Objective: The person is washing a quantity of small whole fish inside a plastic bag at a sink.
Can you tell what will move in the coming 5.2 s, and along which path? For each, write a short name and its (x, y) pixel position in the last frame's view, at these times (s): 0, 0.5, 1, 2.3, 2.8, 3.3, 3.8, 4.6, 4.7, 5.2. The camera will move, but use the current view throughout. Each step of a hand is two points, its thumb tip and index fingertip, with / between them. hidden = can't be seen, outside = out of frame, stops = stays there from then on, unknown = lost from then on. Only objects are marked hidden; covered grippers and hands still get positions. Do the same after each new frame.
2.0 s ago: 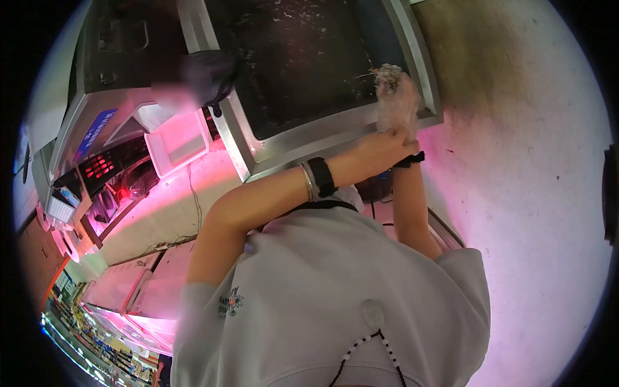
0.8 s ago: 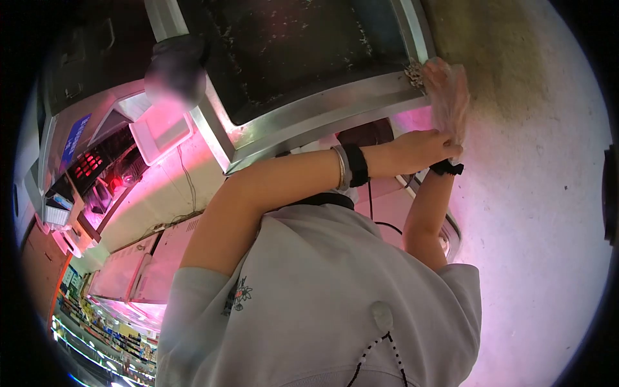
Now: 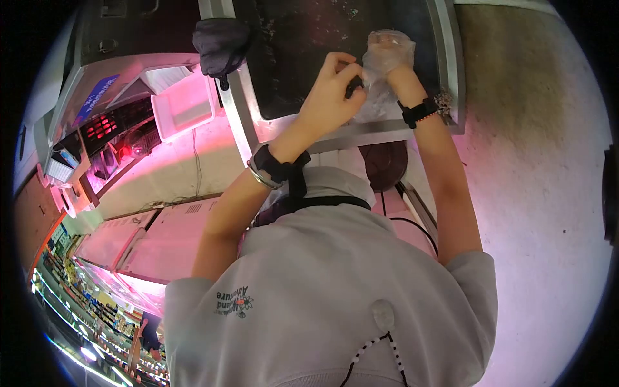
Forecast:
clear plastic bag: (385, 68) (363, 86) (361, 84) (378, 52) (374, 35) (378, 19) (374, 20) (353, 56) (355, 50) (362, 26)
left hand: (360, 81)/(360, 69) (368, 52)/(361, 42) (352, 37)/(355, 29) (353, 86)/(360, 79) (350, 80)/(355, 74) (349, 74)/(353, 67) (346, 70)/(347, 63) (324, 58)/(323, 53) (331, 64)/(330, 57) (330, 46)/(316, 43)
right hand: (371, 54)/(375, 38) (353, 42)/(342, 35) (359, 74)/(352, 50) (359, 46)/(357, 15) (356, 27)/outside (358, 13)/outside (353, 17)/outside (338, 54)/(331, 45) (340, 51)/(338, 39) (334, 20)/outside

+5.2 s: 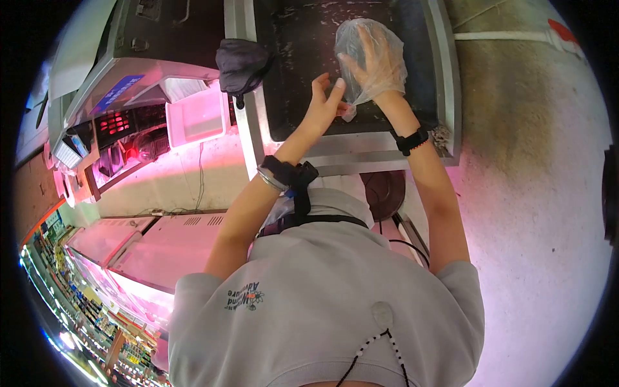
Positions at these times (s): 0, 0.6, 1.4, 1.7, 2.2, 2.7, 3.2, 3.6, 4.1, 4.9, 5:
clear plastic bag: (368, 62) (359, 59) (364, 74) (369, 75) (363, 76) (364, 82) (369, 81) (367, 71) (369, 71) (360, 74) (358, 74)
left hand: (339, 79)/(327, 74) (350, 86)/(357, 79) (343, 89)/(350, 82) (366, 97)/(340, 69) (371, 108)/(364, 89) (367, 107)/(366, 102) (374, 110)/(372, 104) (361, 102)/(357, 98) (361, 102)/(361, 94) (353, 95)/(341, 81) (349, 93)/(337, 82)
right hand: (344, 55)/(360, 24) (339, 38)/(366, 14) (359, 54)/(368, 41) (350, 66)/(359, 52) (341, 93)/(343, 78) (346, 85)/(349, 70) (352, 71)/(359, 56) (347, 55)/(363, 42) (343, 58)/(362, 41) (348, 61)/(348, 40) (346, 65)/(346, 43)

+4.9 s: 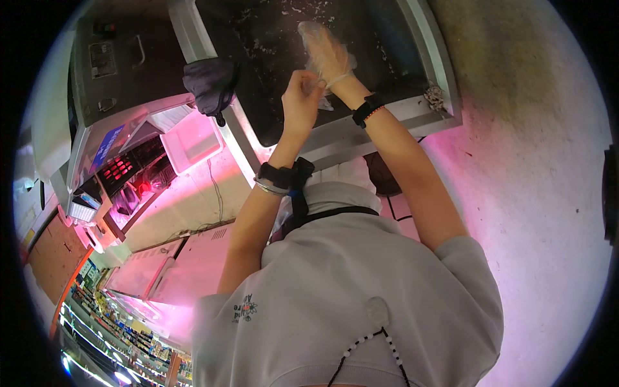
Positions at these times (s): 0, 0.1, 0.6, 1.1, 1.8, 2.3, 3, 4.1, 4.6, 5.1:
clear plastic bag: (325, 58) (323, 58) (321, 54) (313, 33) (315, 35) (319, 38) (315, 47) stops
left hand: (323, 83)/(306, 71) (319, 82)/(303, 74) (320, 73)/(308, 66) (310, 43)/(302, 44) (305, 45)/(303, 36) (308, 49)/(306, 39) stops
right hand: (310, 48)/(301, 26) (310, 51)/(302, 29) (305, 58)/(303, 38) (306, 44)/(302, 32) (307, 38)/(308, 35) (311, 39)/(312, 37) (311, 55)/(311, 56) stops

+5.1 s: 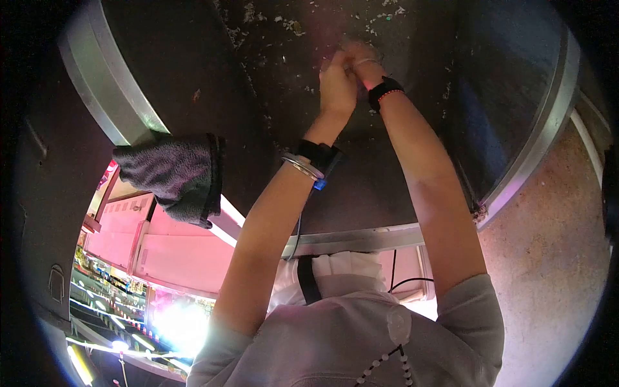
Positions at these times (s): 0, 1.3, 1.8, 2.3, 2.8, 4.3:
right hand: (343, 54)/(343, 50) (340, 47)/(333, 41) (334, 47)/(334, 43) (341, 37)/(341, 45) (342, 52)/(345, 56) (340, 49)/(349, 48)

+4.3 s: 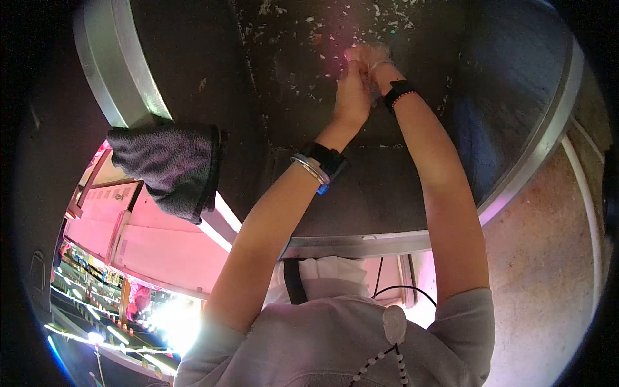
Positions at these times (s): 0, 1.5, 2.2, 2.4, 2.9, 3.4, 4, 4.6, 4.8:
clear plastic bag: (370, 58) (376, 61) (367, 58) (366, 60) (363, 68) (363, 68) (365, 65) stops
left hand: (362, 77)/(362, 65) (362, 75)/(362, 64) (355, 73)/(354, 62) (353, 77)/(352, 69) (350, 78)/(347, 70) (350, 82)/(348, 72) (353, 74)/(350, 65) (355, 70)/(353, 60) (357, 71)/(354, 61)
right hand: (345, 56)/(354, 57) (348, 58)/(356, 58) (349, 60)/(350, 59) (345, 60)/(349, 62) (344, 69)/(346, 67) (347, 67)/(348, 66) (344, 61)/(346, 60) (341, 56)/(346, 59) (339, 43)/(336, 48)

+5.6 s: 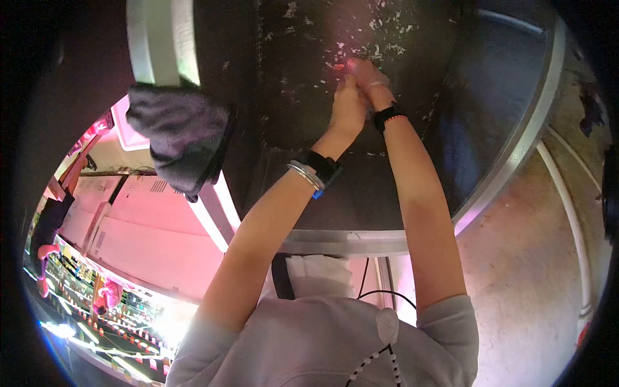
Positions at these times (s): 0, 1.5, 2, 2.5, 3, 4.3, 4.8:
clear plastic bag: (368, 75) (388, 228) (392, 226) (412, 245) (452, 275) (453, 302) (465, 266)
left hand: (356, 89)/(356, 80) (382, 273)/(391, 266) (379, 270)/(388, 267) (398, 282)/(404, 282) (423, 301)/(434, 303) (414, 326)/(427, 330) (429, 314)/(441, 318)
right hand: (348, 70)/(351, 68) (380, 196)/(380, 184) (377, 198)/(385, 184) (401, 213)/(406, 202) (455, 248)/(463, 242) (456, 277)/(472, 264) (467, 203)/(492, 167)

